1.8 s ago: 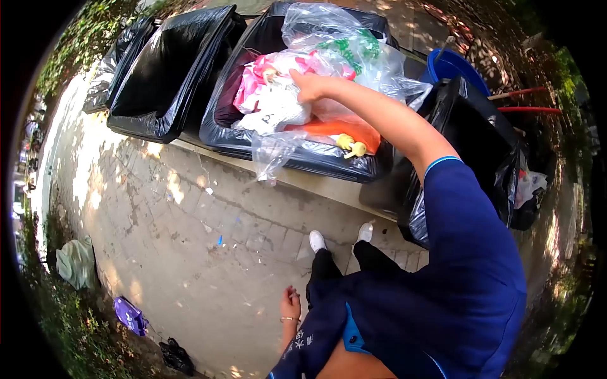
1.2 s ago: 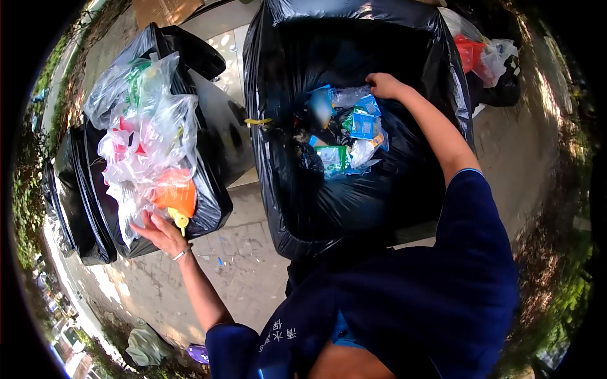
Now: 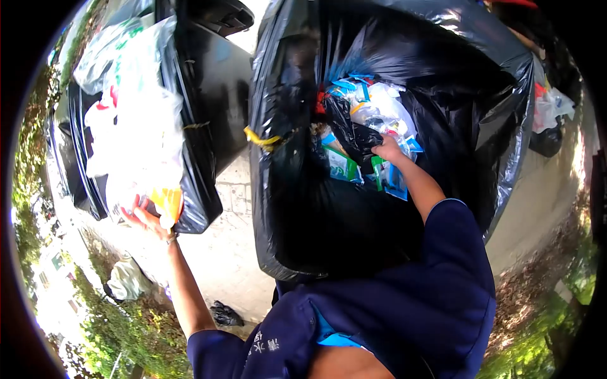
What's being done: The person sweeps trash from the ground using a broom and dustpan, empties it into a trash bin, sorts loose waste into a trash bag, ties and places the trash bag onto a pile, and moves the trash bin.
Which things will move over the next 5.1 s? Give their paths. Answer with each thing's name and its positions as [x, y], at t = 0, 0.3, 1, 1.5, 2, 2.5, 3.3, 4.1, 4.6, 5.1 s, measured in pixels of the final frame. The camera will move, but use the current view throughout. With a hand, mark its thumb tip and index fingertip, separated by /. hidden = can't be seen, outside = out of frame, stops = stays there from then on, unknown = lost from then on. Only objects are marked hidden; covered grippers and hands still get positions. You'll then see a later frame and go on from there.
black wheeled trash bin: [185, 118] [185, 118] [185, 118] [185, 118] [185, 118] [185, 118] [185, 118] [185, 118] [185, 118] [170, 107]
bunch of small black bag and colorful wrappers: [358, 137] [351, 143] [346, 136] [363, 145] [442, 173] hidden [84, 162] [64, 232] [202, 311] [202, 311]
left hand: [134, 208]/[122, 207] [139, 206]/[123, 206] [141, 206]/[124, 206] [141, 205]/[123, 206] [142, 207]/[122, 209] [147, 211]/[130, 206] [177, 267]/[164, 268] [126, 245]/[116, 239] [108, 194]/[119, 185] [107, 207]/[118, 194]
right hand: [373, 149]/[373, 141] [349, 155]/[361, 131] [343, 140]/[348, 128] [380, 145]/[383, 133] [478, 146]/[479, 147] unknown

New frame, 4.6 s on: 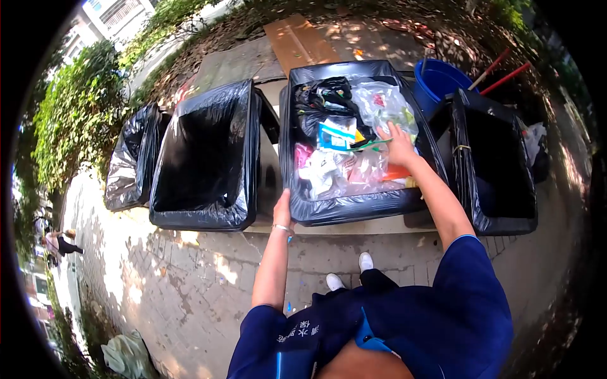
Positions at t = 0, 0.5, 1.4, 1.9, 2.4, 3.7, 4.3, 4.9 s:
black wheeled trash bin: [358, 147] [356, 151] [371, 209] [367, 269] [380, 314] [368, 297] [382, 331] [382, 331]
large black bin liner bag: [358, 144] [362, 147] [374, 220] [369, 281] [383, 326] [369, 302] [383, 333] [383, 333]
white plastic mailer bag: hidden hidden hidden outside outside outside outside [326, 371]
left hand: [284, 192]/[289, 194] [286, 199]/[300, 196] [285, 282]/[294, 276] [302, 360]/[309, 352] outside outside outside outside
right hand: [381, 155]/[380, 128] [441, 184]/[435, 182] [446, 283]/[438, 276] [443, 338]/[435, 331] [454, 368]/[447, 362] [444, 239]/[441, 231] [467, 311]/[478, 299] outside

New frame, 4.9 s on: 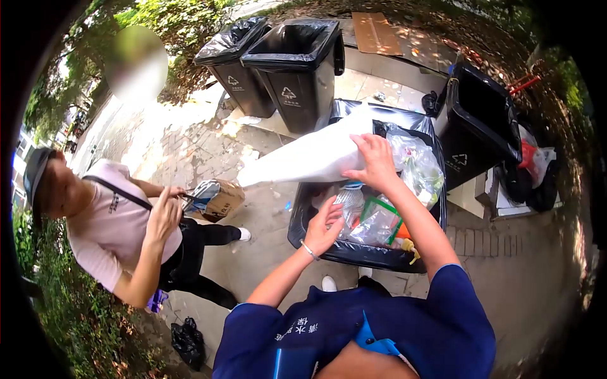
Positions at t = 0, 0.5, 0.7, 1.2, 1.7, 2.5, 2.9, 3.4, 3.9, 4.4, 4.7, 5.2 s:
large black bin liner bag: [370, 189] [370, 189] [370, 189] [370, 189] [370, 189] [367, 188] [356, 197] [365, 213] [365, 196] [364, 200] [360, 204] [364, 195]
white plastic mailer bag: [318, 153] [354, 140] [371, 206] [372, 210] [371, 227] [370, 214] stops
left hand: [341, 220]/[333, 197] [334, 194]/[314, 151] [357, 227]/[360, 178] [355, 228]/[358, 215] [347, 234]/[346, 229] [333, 219]/[327, 202] [315, 122]/[305, 114] [330, 106]/[332, 114] [334, 103]/[331, 106] [263, 194]/[265, 193] [310, 240]/[323, 240] [301, 251]/[308, 249]
right hand: [350, 173]/[358, 135] [401, 167]/[411, 151] [398, 232]/[401, 207] [376, 243]/[375, 234] [429, 124]/[433, 118] [426, 104]/[427, 103] [411, 172]/[409, 163] [449, 240]/[448, 240] [449, 239]/[443, 247] [438, 244]/[426, 241] [441, 265]/[434, 259] [450, 197]/[451, 206]

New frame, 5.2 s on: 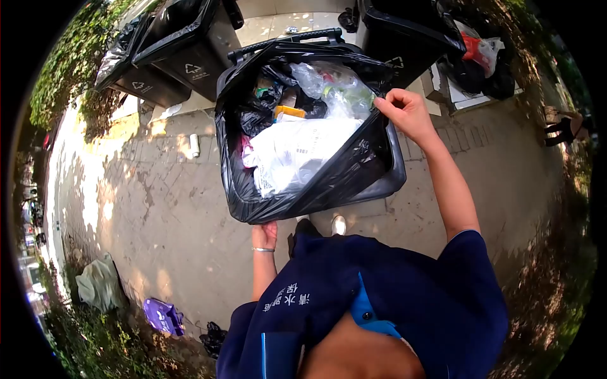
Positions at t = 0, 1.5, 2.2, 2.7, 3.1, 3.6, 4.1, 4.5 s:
black wheeled trash bin: [311, 131] [332, 182] [340, 170] [352, 158] [357, 166] [432, 160] [484, 143] [508, 137]
large black bin liner bag: [299, 133] [344, 176] [331, 155] [342, 136] [328, 143] [434, 146] [497, 140] [522, 132]
left hand: [256, 217]/[261, 212] [273, 224]/[266, 220] [429, 201]/[425, 189] [421, 163]/[416, 169] [418, 175]/[415, 181] [488, 167]/[486, 171] [522, 142]/[523, 146] [538, 139]/[538, 141]
right hand: [382, 102]/[389, 112] [324, 275]/[329, 267] [398, 327]/[395, 328] [431, 287]/[430, 287] [465, 283]/[463, 282] [508, 256]/[507, 257] [544, 184]/[544, 183] [545, 208]/[544, 207]

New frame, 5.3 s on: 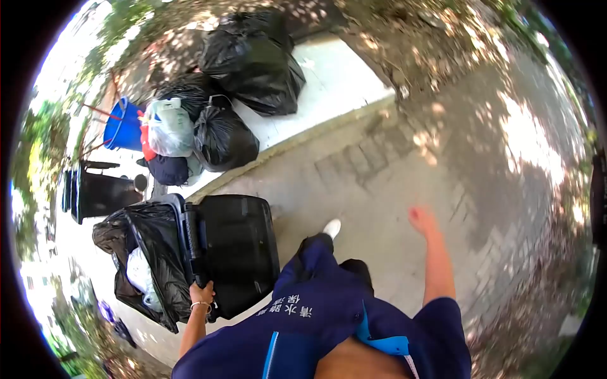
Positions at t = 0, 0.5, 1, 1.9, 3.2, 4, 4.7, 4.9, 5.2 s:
black wheeled trash bin: [204, 256] [247, 241] [307, 226] [448, 202] [439, 186] stops
large black bin liner bag: [147, 263] [202, 282] [271, 265] [461, 178] [465, 161] [449, 183] [431, 184] [434, 184] [447, 187]
left hand: [211, 280]/[209, 285] [264, 234]/[259, 234] [341, 242]/[328, 237] [473, 241]/[463, 243] [491, 196]/[485, 194] [474, 162]/[471, 181] [456, 171]/[456, 176] [459, 168]/[459, 174] [464, 170]/[464, 174]
right hand: [410, 214]/[412, 214] [467, 200]/[466, 197] [481, 243]/[478, 239] [502, 195]/[502, 189] [431, 100]/[413, 55] [437, 125]/[431, 120] [376, 162]/[350, 130] [355, 158]/[347, 157] [379, 154]/[382, 161]

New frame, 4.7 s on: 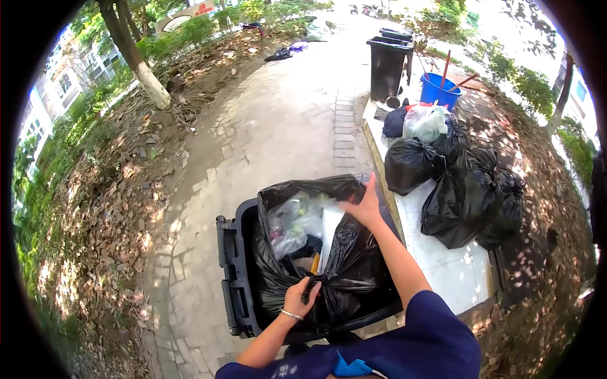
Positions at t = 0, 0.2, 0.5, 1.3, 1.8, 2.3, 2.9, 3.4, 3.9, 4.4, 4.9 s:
black wheeled trash bin: [311, 261] [311, 261] [311, 261] [311, 261] [311, 261] [311, 261] [311, 261] [311, 261] [322, 268] [290, 275] [295, 288]
large black bin liner bag: [318, 248] [317, 248] [309, 258] [305, 251] [303, 252] [313, 259] [312, 258] [317, 262] [318, 261] [284, 273] [297, 283]
left hand: [319, 286]/[314, 288] [320, 286]/[315, 285] [317, 284]/[312, 285] [318, 262]/[314, 262] [293, 259]/[279, 243] [304, 266]/[306, 262] [287, 260]/[292, 236] [304, 267]/[306, 262] [234, 307]/[220, 293] [195, 261]/[191, 255] [195, 283]/[191, 280]
right hand: [350, 199]/[373, 175] [356, 186]/[358, 182] [353, 194]/[349, 202] [305, 271]/[314, 257] [305, 258]/[312, 261] [315, 267]/[301, 241] [308, 264]/[303, 257] [307, 268]/[294, 253] [297, 266]/[294, 253] [254, 263]/[258, 253] [266, 279]/[270, 269]

